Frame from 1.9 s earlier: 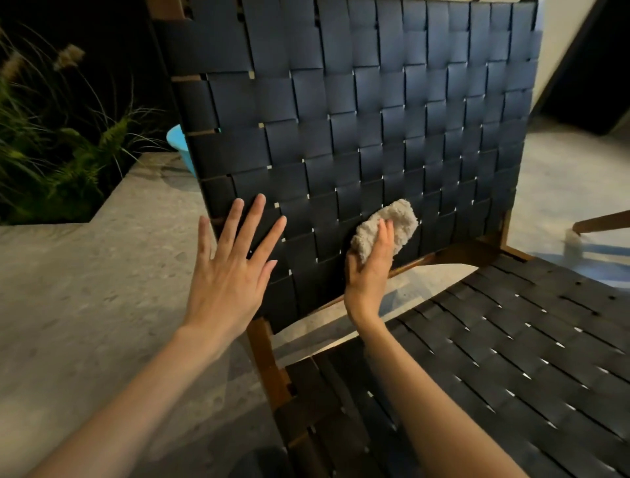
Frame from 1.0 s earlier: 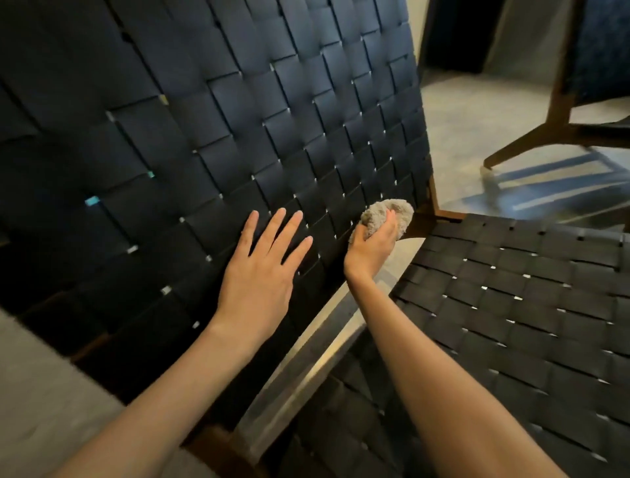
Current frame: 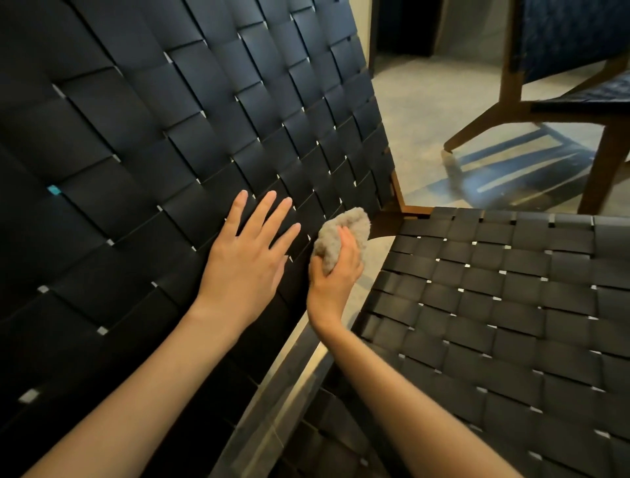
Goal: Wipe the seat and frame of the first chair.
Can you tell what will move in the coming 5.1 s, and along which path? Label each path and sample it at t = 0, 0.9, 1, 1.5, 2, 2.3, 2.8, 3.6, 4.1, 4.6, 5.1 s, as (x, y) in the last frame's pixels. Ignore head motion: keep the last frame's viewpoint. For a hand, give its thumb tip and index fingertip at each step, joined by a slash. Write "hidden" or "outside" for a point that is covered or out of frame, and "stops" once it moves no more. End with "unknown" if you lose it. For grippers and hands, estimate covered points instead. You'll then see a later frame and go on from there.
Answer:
grey cleaning cloth: (342, 237) (369, 219) (359, 229) (299, 315) (206, 468) outside outside outside outside outside (346, 407)
left hand: (292, 253)/(303, 210) (291, 250)/(301, 206) (281, 261)/(294, 214) (217, 359)/(233, 302) outside/(126, 416) outside/(33, 475) outside outside/(76, 470) outside/(80, 468) outside/(114, 467) outside/(171, 424)
right hand: (313, 255)/(338, 226) (364, 206)/(376, 207) (352, 218)/(366, 212) (287, 307)/(305, 291) (183, 460)/(230, 401) outside/(206, 415) outside outside/(246, 446) outside outside (279, 449)/(272, 424)

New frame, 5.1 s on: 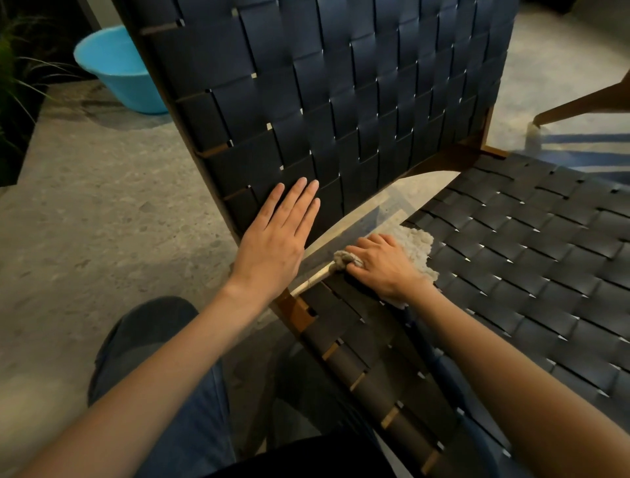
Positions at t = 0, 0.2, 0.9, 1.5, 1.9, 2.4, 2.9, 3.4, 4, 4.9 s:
grey cleaning cloth: (399, 251) (367, 271) (452, 214) (483, 185) (433, 219) (356, 276) (337, 292) (339, 295) (301, 297) (283, 298)
left hand: (303, 235)/(318, 189) (300, 234)/(318, 190) (372, 180)/(393, 139) (404, 157)/(424, 118) (363, 181)/(388, 142) (298, 230)/(329, 198) (262, 259)/(276, 223) (215, 259)/(244, 223) (197, 269)/(235, 223) (197, 281)/(221, 202)
right hand: (346, 259)/(339, 249) (309, 287)/(299, 281) (398, 213)/(399, 214) (436, 175)/(441, 185) (382, 212)/(390, 231) (316, 276)/(319, 293) (278, 324)/(269, 304) (292, 331)/(284, 320) (264, 294)/(260, 277) (287, 272)/(272, 258)

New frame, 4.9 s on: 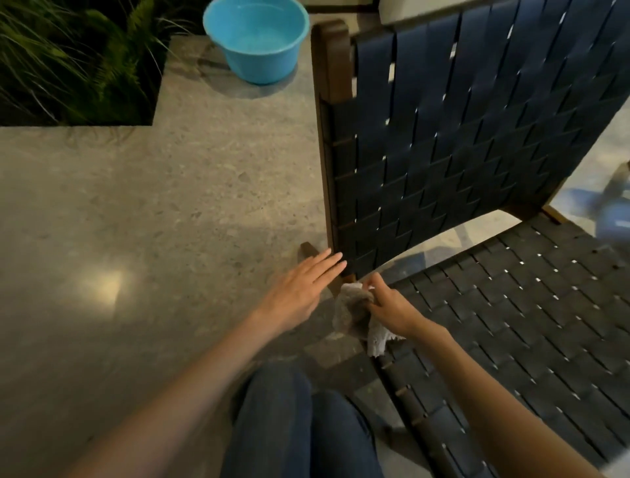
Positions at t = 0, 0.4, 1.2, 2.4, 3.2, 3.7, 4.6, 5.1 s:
grey cleaning cloth: (361, 315) (347, 281) outside (336, 36) (330, 79) (331, 108) (334, 259) (334, 273)
left hand: (318, 295)/(343, 258) (309, 276)/(313, 255) outside (318, 10)/(326, 19) (319, 86)/(340, 48) (318, 119)/(319, 119) (329, 255)/(328, 258) (329, 268)/(325, 268)
right hand: (366, 301)/(359, 289) (364, 256)/(345, 241) outside (311, 48)/(352, 41) (320, 78)/(364, 80) (332, 113)/(360, 109) (335, 261)/(353, 262) (338, 283)/(353, 280)

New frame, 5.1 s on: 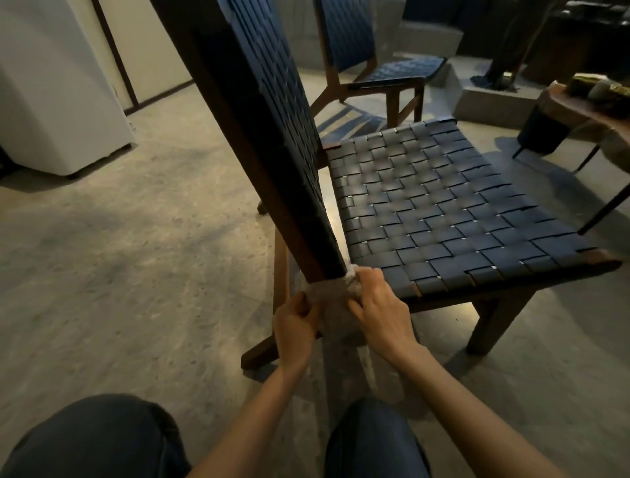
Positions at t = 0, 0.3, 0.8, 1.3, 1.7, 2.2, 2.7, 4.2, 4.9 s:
grey cleaning cloth: (333, 293) (331, 289) (362, 323) (519, 312) (591, 281) (564, 263) (469, 287) (372, 332) (332, 343)
left hand: (320, 299)/(322, 302) (321, 298)/(319, 291) (345, 329)/(345, 333) (439, 304)/(450, 281) (460, 294)/(475, 264) (460, 294)/(477, 262) (412, 307)/(428, 273) (354, 334)/(373, 312) (318, 329)/(323, 328)
right hand: (347, 291)/(353, 269) (344, 294)/(350, 274) (376, 331)/(378, 312) (554, 323)/(576, 294) (624, 275)/outside (586, 253)/(617, 246) (460, 276)/(490, 269) (365, 317)/(405, 306) (351, 352)/(372, 318)

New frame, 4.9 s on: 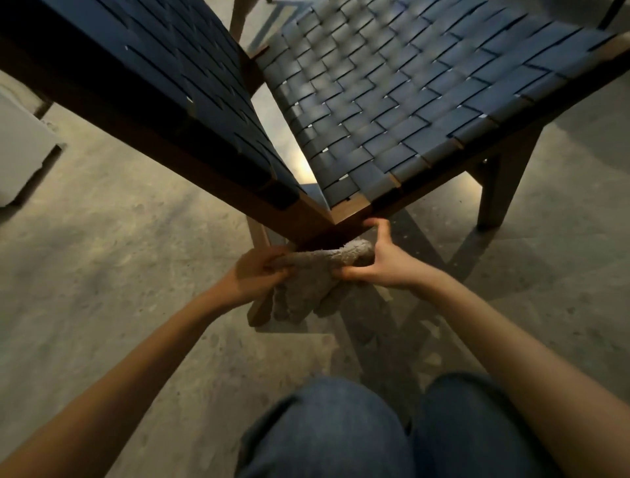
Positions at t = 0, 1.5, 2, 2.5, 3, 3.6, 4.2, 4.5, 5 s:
grey cleaning cloth: (315, 274) (290, 277) (266, 318) (302, 265) (290, 278) (276, 308) (336, 275) (418, 261) (533, 223)
left hand: (295, 264)/(299, 262) (279, 278)/(274, 252) (255, 317)/(250, 293) (296, 262)/(282, 236) (286, 279)/(274, 255) (263, 308)/(254, 285) (321, 264)/(315, 256) (392, 250)/(388, 228) (507, 215)/(505, 213)
right hand: (338, 276)/(354, 231) (296, 276)/(306, 267) (269, 316)/(269, 304) (320, 263)/(315, 256) (301, 282)/(293, 282) (293, 302)/(284, 310) (348, 257)/(352, 255) (423, 244)/(430, 241) (532, 203)/(545, 199)

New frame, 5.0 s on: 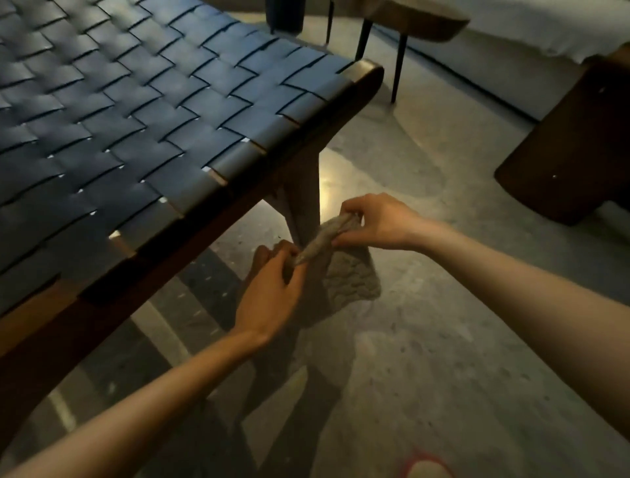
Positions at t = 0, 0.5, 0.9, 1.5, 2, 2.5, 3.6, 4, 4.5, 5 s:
grey cleaning cloth: (337, 261) (308, 193) (299, 181) (313, 259) (310, 227) (303, 194) (332, 250) (380, 214) hidden hidden
left hand: (310, 258)/(308, 256) (280, 196)/(254, 198) (293, 186)/(287, 179) (306, 251)/(297, 249) (302, 225)/(284, 222) (295, 191)/(278, 180) (323, 236)/(321, 243) (363, 183)/(360, 189) unknown
right hand: (330, 240)/(341, 232) (319, 162)/(339, 140) (309, 171)/(304, 178) (317, 250)/(308, 243) (321, 220)/(305, 205) (309, 185)/(298, 165) (335, 236)/(339, 228) (373, 177)/(401, 152) unknown

